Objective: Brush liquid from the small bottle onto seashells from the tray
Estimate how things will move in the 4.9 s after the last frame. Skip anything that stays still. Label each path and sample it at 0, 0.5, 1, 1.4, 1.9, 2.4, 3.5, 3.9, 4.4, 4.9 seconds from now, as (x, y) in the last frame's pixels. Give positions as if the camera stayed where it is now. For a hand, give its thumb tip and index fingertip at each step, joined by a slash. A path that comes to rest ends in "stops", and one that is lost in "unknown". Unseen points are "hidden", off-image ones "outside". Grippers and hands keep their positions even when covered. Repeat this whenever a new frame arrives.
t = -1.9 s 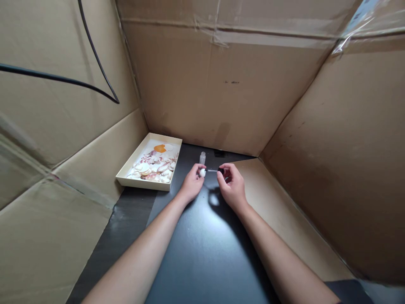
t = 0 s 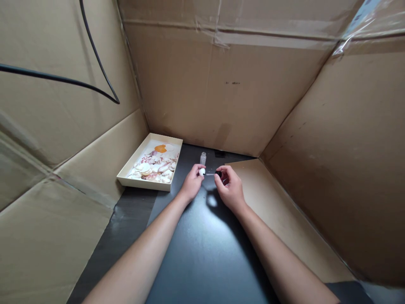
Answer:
left hand: (203, 178)/(206, 169) (204, 176)/(205, 169) (204, 176)/(204, 169) (205, 176)/(204, 169) (205, 173)/(204, 165) (159, 168)/(164, 168) (169, 165)/(169, 169) (170, 168)/(170, 170) (172, 169)/(169, 174) (167, 177)/(171, 176)

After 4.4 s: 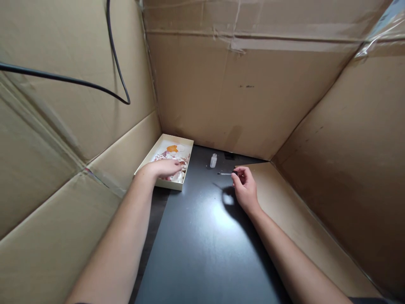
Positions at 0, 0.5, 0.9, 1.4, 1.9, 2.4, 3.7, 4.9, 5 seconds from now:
small white seashell: hidden hidden hidden (181, 167) (212, 164) hidden hidden hidden hidden
black bottle cap with brush: (232, 174) (231, 174) (230, 174) (232, 174) (228, 149) (223, 147) (228, 155) stops
left hand: (185, 168)/(181, 173) (181, 176)/(183, 176) (177, 180)/(181, 180) (180, 169)/(182, 169) (215, 166)/(214, 169) (210, 163)/(210, 157) (218, 164)/(218, 161) stops
right hand: (233, 174)/(235, 172) (232, 174)/(234, 172) (232, 174)/(234, 172) (233, 173)/(235, 171) (229, 149)/(227, 147) (222, 148)/(220, 146) (225, 158)/(230, 156) (224, 156)/(226, 154) (225, 156)/(224, 153)

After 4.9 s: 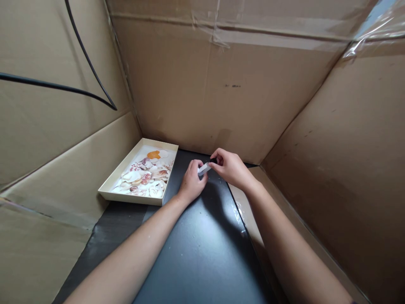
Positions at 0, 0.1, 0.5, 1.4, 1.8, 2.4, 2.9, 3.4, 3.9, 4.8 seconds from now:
right hand: (210, 164)/(212, 162) (211, 164)/(210, 161) (211, 162)/(210, 162) (210, 158)/(218, 167) (213, 160)/(210, 159) (211, 162)/(212, 160) (211, 163)/(210, 161) (211, 164)/(209, 160) (215, 158)/(210, 154) (212, 154)/(217, 161)

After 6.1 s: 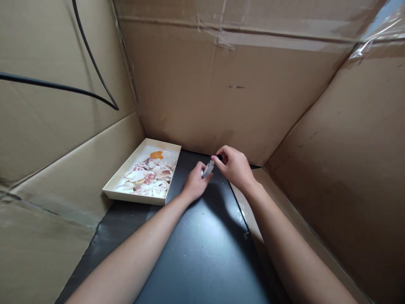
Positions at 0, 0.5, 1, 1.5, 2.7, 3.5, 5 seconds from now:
black bottle cap with brush: (219, 158) (221, 155) (222, 155) (228, 173) (218, 194) stops
left hand: (212, 173)/(206, 173) (211, 174)/(205, 174) (205, 174)/(203, 172) (198, 187)/(199, 181) (204, 194)/(202, 188) stops
right hand: (214, 157)/(217, 158) (219, 153)/(221, 154) (219, 152)/(222, 154) (228, 170)/(226, 173) (218, 194)/(220, 193) (219, 195)/(218, 190) (219, 198)/(216, 191)

